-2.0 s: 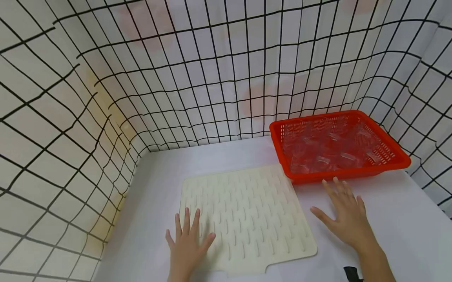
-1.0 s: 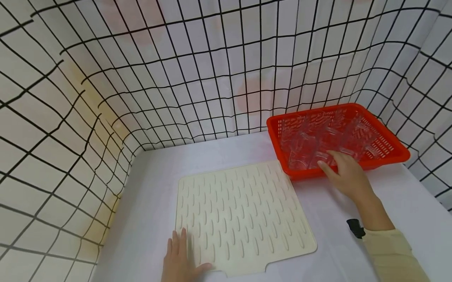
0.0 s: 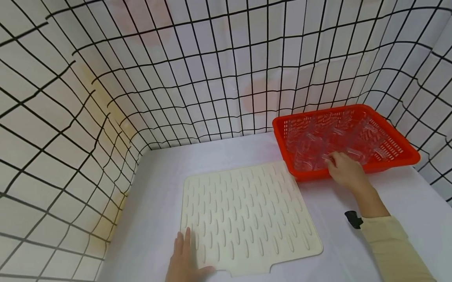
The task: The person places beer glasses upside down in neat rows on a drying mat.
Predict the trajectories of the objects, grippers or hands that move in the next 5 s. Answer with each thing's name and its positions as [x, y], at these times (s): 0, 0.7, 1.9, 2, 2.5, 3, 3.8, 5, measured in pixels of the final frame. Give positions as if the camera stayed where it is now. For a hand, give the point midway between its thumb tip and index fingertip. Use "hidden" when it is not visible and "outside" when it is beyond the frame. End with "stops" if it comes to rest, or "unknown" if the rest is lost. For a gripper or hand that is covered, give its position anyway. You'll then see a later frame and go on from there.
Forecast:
clear beer glass with handle: [309, 153] [310, 153] [314, 148] [315, 146] [314, 142] [305, 145] [288, 155] [261, 172]
right hand: [329, 159] [326, 159] [333, 149] [334, 148] [336, 146] [327, 149] [310, 158] [284, 173]

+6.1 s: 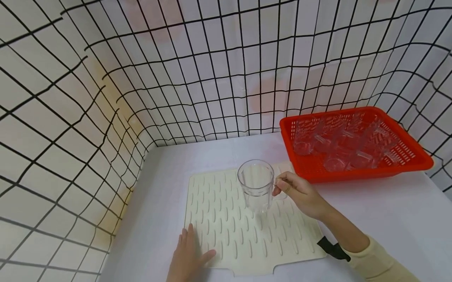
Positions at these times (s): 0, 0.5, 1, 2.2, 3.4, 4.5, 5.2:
clear beer glass with handle: [256, 186] [253, 191] [253, 194] [254, 218] [252, 220] [248, 214] [231, 198]
left hand: [206, 237] [233, 204] [245, 195] [253, 193] [250, 199] [249, 202] [227, 191]
right hand: [278, 185] [276, 190] [277, 194] [279, 220] [276, 195] [272, 206] [253, 199]

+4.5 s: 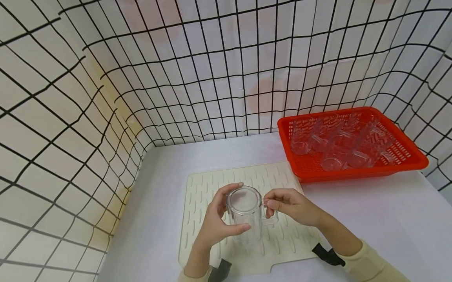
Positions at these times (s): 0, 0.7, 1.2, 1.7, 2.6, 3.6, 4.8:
clear beer glass with handle: [245, 213] [229, 198] [209, 186] [205, 178] [202, 175] stops
left hand: [247, 202] [225, 191] [206, 182] [202, 173] [199, 169] [192, 176] [198, 206]
right hand: [269, 205] [251, 198] [228, 187] [222, 178] [217, 173] [228, 170] [265, 173]

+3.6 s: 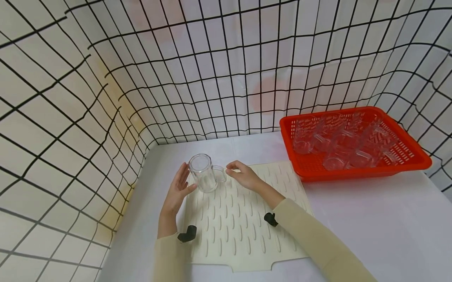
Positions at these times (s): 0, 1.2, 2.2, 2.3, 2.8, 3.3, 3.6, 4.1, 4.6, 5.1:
left hand: [194, 174] [200, 204] [205, 235] [204, 237] stops
right hand: [229, 168] [266, 172] [348, 150] [355, 147] [368, 146] [363, 151] [362, 152] [357, 156] [352, 155] [359, 143]

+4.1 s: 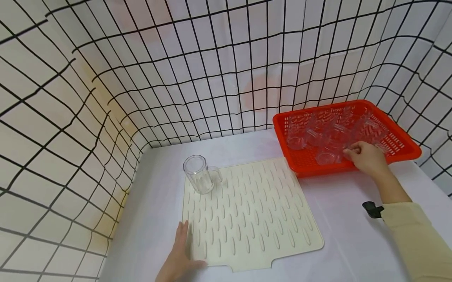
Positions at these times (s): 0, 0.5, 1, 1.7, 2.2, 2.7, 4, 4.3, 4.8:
clear beer glass with handle: [331, 148] [331, 147] [332, 143] [327, 134] [314, 141] [297, 154] [262, 178] [256, 184] [249, 191]
right hand: [349, 150] [344, 149] [351, 137] [351, 132] [339, 140] [322, 154] [288, 177] [281, 183] [274, 188]

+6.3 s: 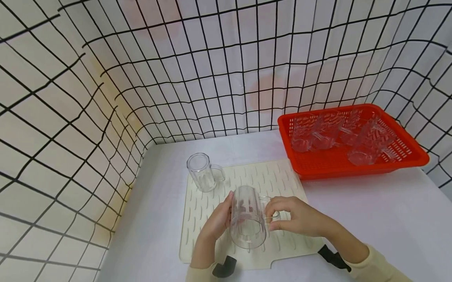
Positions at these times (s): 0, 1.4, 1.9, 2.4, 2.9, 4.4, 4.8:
clear beer glass with handle: [247, 216] [246, 216] [249, 216] [249, 213] [250, 205] [238, 166] [234, 166]
left hand: [243, 194] [242, 194] [247, 191] [250, 193] [251, 192] [240, 156] [239, 153]
right hand: [271, 226] [277, 193] [273, 192] [270, 195] [271, 200] [253, 166] [249, 165]

